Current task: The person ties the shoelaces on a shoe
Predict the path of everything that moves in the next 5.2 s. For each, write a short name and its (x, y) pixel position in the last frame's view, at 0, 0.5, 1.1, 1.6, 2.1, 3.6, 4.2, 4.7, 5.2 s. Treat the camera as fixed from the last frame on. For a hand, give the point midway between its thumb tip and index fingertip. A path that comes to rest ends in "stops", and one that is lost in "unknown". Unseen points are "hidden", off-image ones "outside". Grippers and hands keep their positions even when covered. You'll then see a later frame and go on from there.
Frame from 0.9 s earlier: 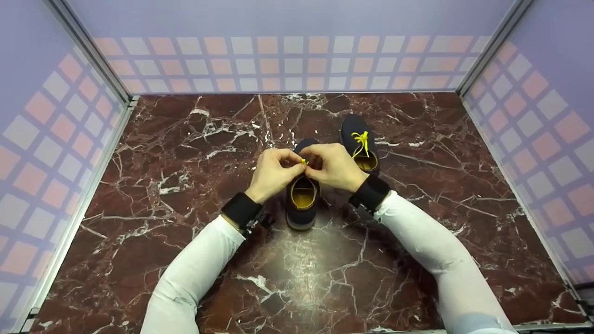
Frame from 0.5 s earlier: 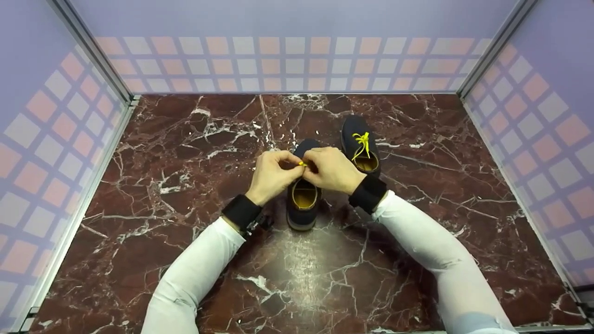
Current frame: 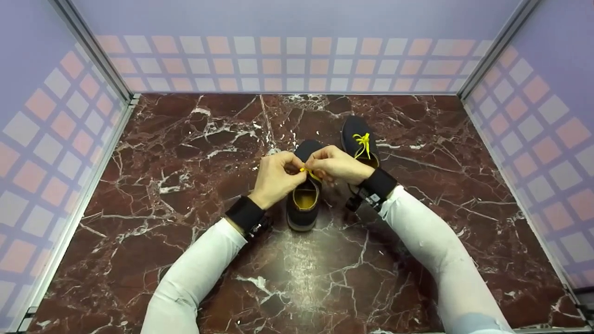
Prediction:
dark navy shoe with yellow laces: (303, 186) (303, 186) (303, 186) (303, 186) (303, 186) (305, 184) (305, 175) (302, 164) (301, 159)
yellow shoelace: (305, 171) (308, 173) (306, 170) (303, 170) (306, 168) (307, 171) (305, 161) (302, 149) (302, 143)
left hand: (300, 167) (301, 169) (298, 169) (299, 167) (299, 166) (292, 165) (296, 157) (288, 148) (288, 143)
right hand: (304, 166) (304, 165) (306, 163) (302, 166) (308, 162) (319, 166) (311, 162) (309, 150) (308, 144)

